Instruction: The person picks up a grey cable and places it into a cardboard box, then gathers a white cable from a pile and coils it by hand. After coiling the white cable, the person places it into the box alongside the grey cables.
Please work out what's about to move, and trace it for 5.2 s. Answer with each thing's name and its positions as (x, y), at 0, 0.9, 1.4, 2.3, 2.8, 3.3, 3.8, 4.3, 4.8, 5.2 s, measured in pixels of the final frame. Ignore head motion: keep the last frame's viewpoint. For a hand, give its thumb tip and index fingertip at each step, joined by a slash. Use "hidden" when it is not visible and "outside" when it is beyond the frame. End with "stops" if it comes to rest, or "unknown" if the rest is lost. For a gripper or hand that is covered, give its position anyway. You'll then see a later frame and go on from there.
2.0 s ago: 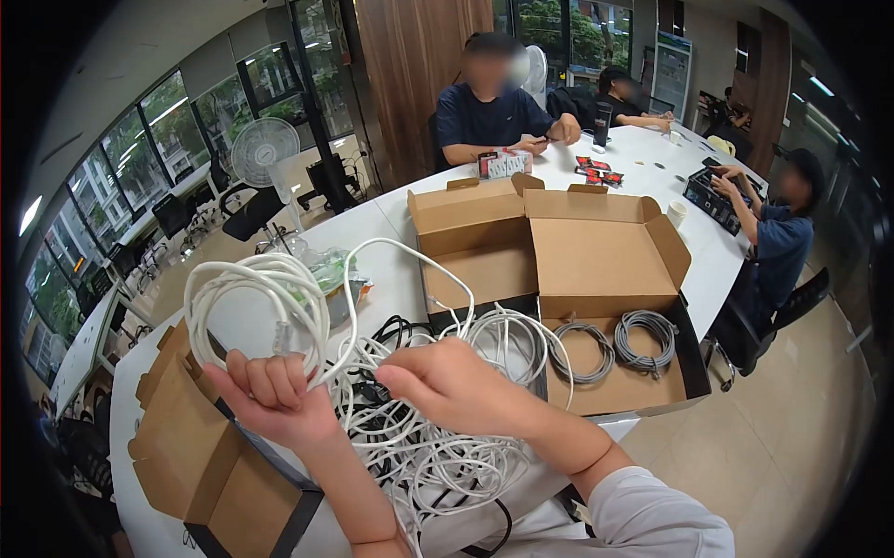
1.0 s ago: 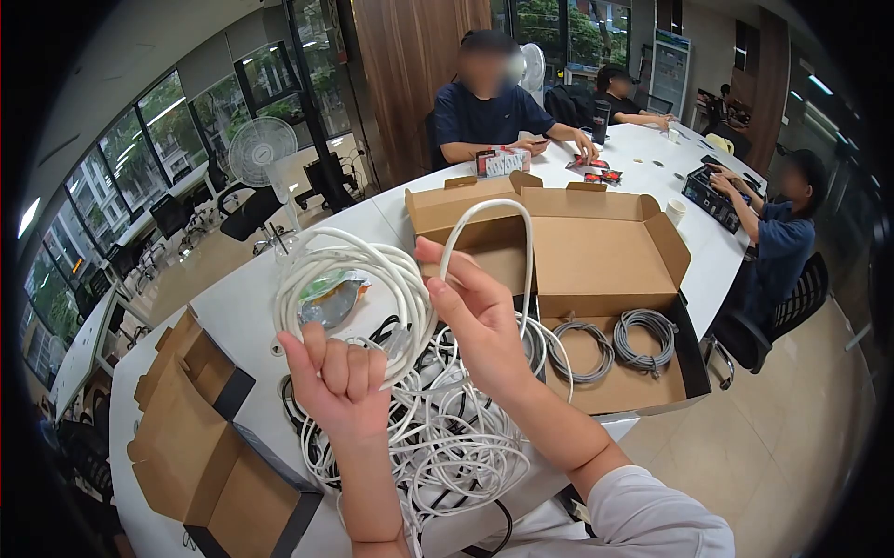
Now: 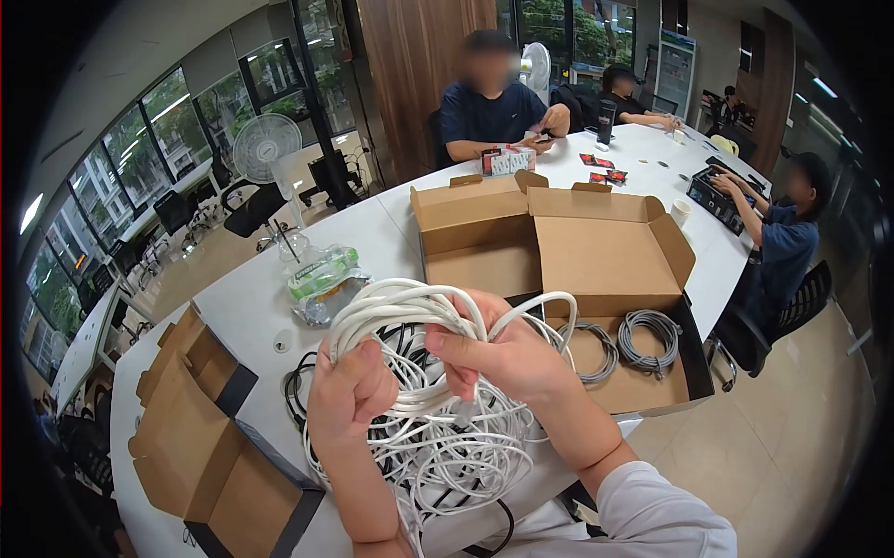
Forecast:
thick white coiled cable: (408, 342) (415, 349) (451, 414) (449, 455) (461, 343) (462, 341) (452, 327) (282, 305) (228, 325) (213, 327)
left hand: (365, 341)/(383, 340) (391, 367)/(359, 312) (395, 463)/(408, 411) (383, 401)/(394, 389) (432, 360)/(404, 301) (445, 354)/(443, 322) (415, 345)/(429, 372) (259, 336)/(275, 364) (215, 368)/(238, 392) (206, 361)/(227, 384)
right hand: (428, 338)/(419, 330) (432, 360)/(426, 343) (470, 419)/(445, 402) (472, 461)/(448, 440) (480, 338)/(476, 316) (480, 337)/(476, 316) (473, 312)/(468, 283) (433, 405)/(420, 394) (394, 476)/(345, 421) (387, 418)/(374, 426)

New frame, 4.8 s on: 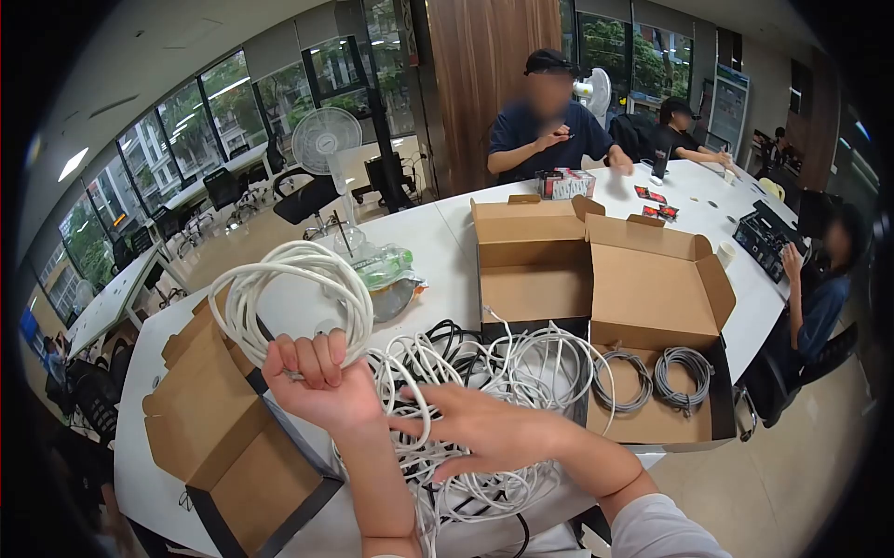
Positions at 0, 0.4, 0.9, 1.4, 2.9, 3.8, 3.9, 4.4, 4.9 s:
thick white coiled cable: (293, 304) (279, 303) (428, 323) (498, 320) (523, 344) (510, 345) (511, 345) (517, 350) (427, 301)
left hand: (272, 344)/(292, 371) (261, 336)/(279, 362) (410, 363)/(406, 363) (509, 380)/(493, 370) (466, 391)/(476, 380) (489, 350)/(502, 356) (491, 357)/(509, 358) (467, 328)/(495, 369) (359, 312)/(393, 339)
right hand: (434, 474)/(396, 415) (450, 415)/(432, 423) (592, 270)/(519, 278) (560, 306)/(541, 272) (550, 313)/(525, 271) (521, 319)/(515, 281) (521, 316)/(510, 296) (529, 324)/(516, 304) (523, 312)/(531, 292)

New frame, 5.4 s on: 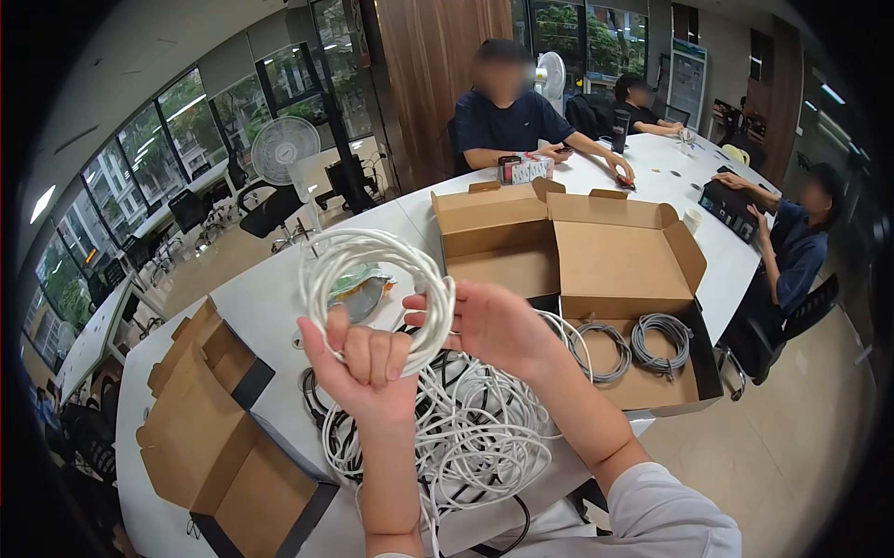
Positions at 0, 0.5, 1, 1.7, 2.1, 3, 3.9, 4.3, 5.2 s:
thick white coiled cable: (377, 297) (435, 297) (430, 294) (467, 304) (462, 311) (534, 236) (477, 297) (431, 300) (458, 288)
left hand: (301, 322)/(335, 352) (372, 290)/(380, 327) (398, 292)/(413, 296) (451, 332)/(432, 279) (432, 309)/(386, 262) (498, 327)/(510, 339) (472, 321)/(445, 279) (377, 299)/(392, 322) (419, 289)/(429, 321)
right hand: (464, 273)/(416, 289) (488, 276)/(453, 276) (515, 330)/(453, 261) (493, 297)/(472, 289) (478, 308)/(465, 302) (574, 229)/(556, 209) (516, 305)/(496, 270) (476, 294)/(458, 261) (521, 242)/(496, 237)

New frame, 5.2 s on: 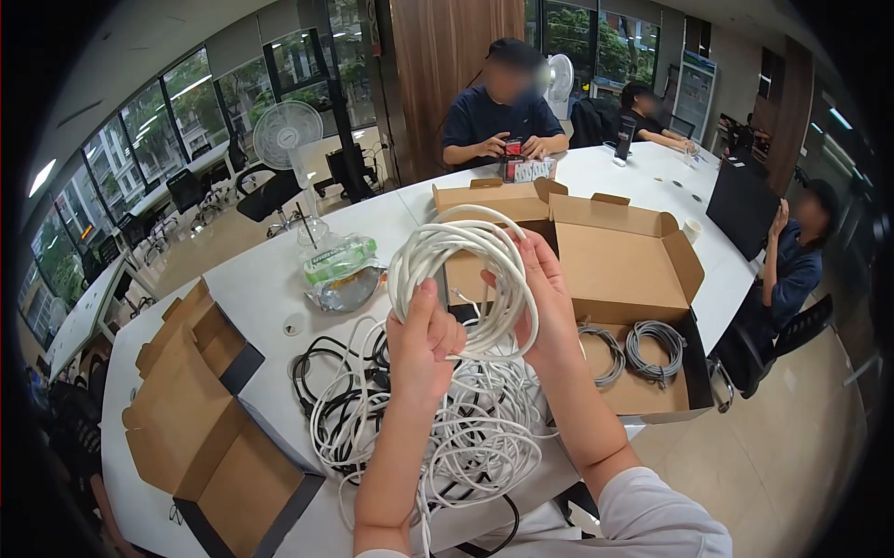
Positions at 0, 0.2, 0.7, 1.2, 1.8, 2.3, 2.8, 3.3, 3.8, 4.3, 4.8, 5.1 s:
thick white coiled cable: (462, 282) (457, 282) (455, 286) (463, 296) (480, 281) (487, 303) (351, 273) (407, 278) (456, 283) (477, 289) (475, 315) (478, 311)
left hand: (422, 280)/(431, 313) (418, 275)/(420, 317) (442, 286)/(442, 304) (451, 297)/(412, 267) (463, 342)/(399, 262) (462, 332)/(473, 298) (307, 298)/(334, 315) (345, 297)/(377, 315) (419, 276)/(440, 291) (459, 300)/(445, 292) (463, 332)/(432, 276) (452, 315)/(414, 309)
right hand: (529, 239)/(504, 232) (542, 239)/(496, 234) (475, 283)/(478, 238) (479, 282)/(481, 279) (509, 280)/(508, 259) (508, 291)/(511, 277) (516, 341)/(512, 320) (512, 251)/(471, 242) (560, 267)/(493, 226) (498, 277)/(493, 267) (509, 324)/(495, 291) (515, 314)/(501, 280)

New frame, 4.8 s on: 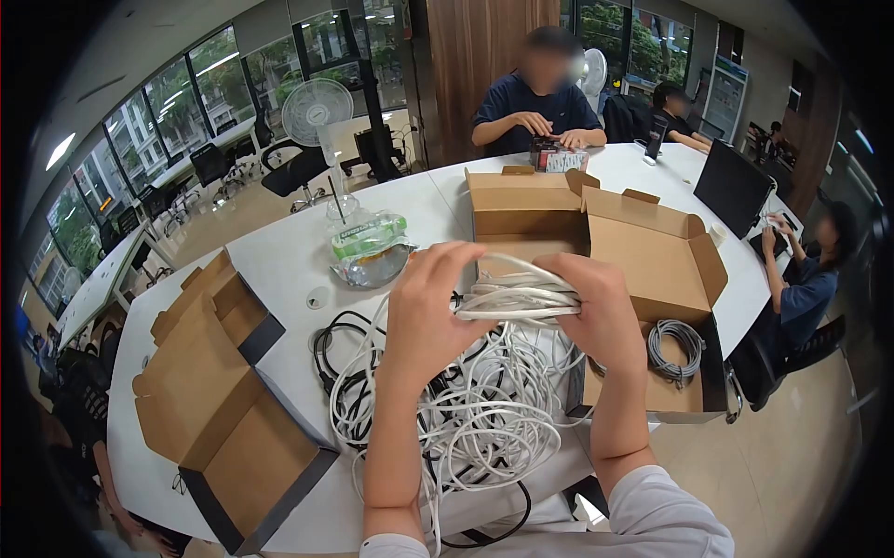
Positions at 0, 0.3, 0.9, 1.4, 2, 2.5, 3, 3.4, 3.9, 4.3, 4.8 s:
thick white coiled cable: (517, 293) (521, 289) (507, 293) (409, 260) (193, 203) (264, 333) (175, 351) (143, 373) (208, 345) (205, 336) (203, 331)
left hand: (502, 310)/(477, 251) (492, 293)/(456, 283) (488, 319)/(489, 286) (346, 265)/(374, 281) (129, 269)/(173, 303) (217, 344)/(248, 340) (150, 379)/(179, 387) (125, 417)/(146, 414) (159, 360)/(192, 362) (171, 346)/(192, 352) (179, 342)/(203, 357)
right hand: (549, 305)/(539, 271) (557, 295)/(548, 259) (537, 280)/(538, 252) (549, 294)/(506, 210) (415, 357)/(415, 374) (570, 290)/(519, 222) (494, 398)/(474, 355) (438, 415)/(432, 411) (516, 254)/(489, 264) (441, 293)/(439, 295) (392, 338)/(388, 370)

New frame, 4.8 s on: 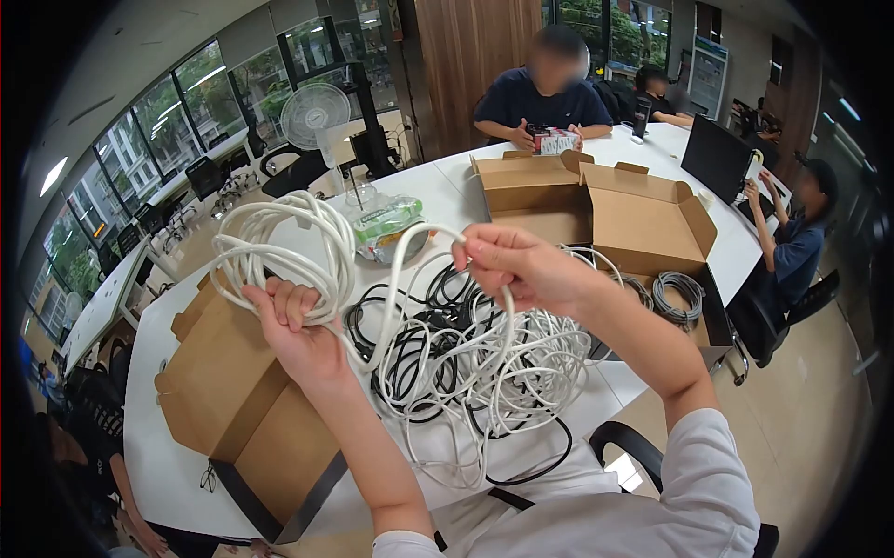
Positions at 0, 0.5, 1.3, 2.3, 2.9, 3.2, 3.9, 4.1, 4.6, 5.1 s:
thick white coiled cable: (285, 261) (315, 258) (493, 302) (481, 278) (482, 290) (496, 284) (486, 274) (490, 271) (519, 256) (570, 251)
left hand: (243, 288)/(269, 300) (266, 255)/(288, 259) (425, 263)/(444, 291) (480, 272)/(471, 267) (500, 289)/(410, 205) (507, 290)/(466, 224) (431, 245)/(450, 230) (433, 248)/(459, 230) (382, 245)/(422, 222) (448, 277)/(458, 251)
right hand: (467, 245)/(463, 274) (524, 167)/(508, 183) (501, 181)/(480, 180) (486, 265)/(476, 248) (502, 263)/(485, 245) (499, 264)/(486, 237) (496, 269)/(498, 237) (501, 254)/(502, 255) (524, 235)/(523, 228) (571, 227)/(578, 231)

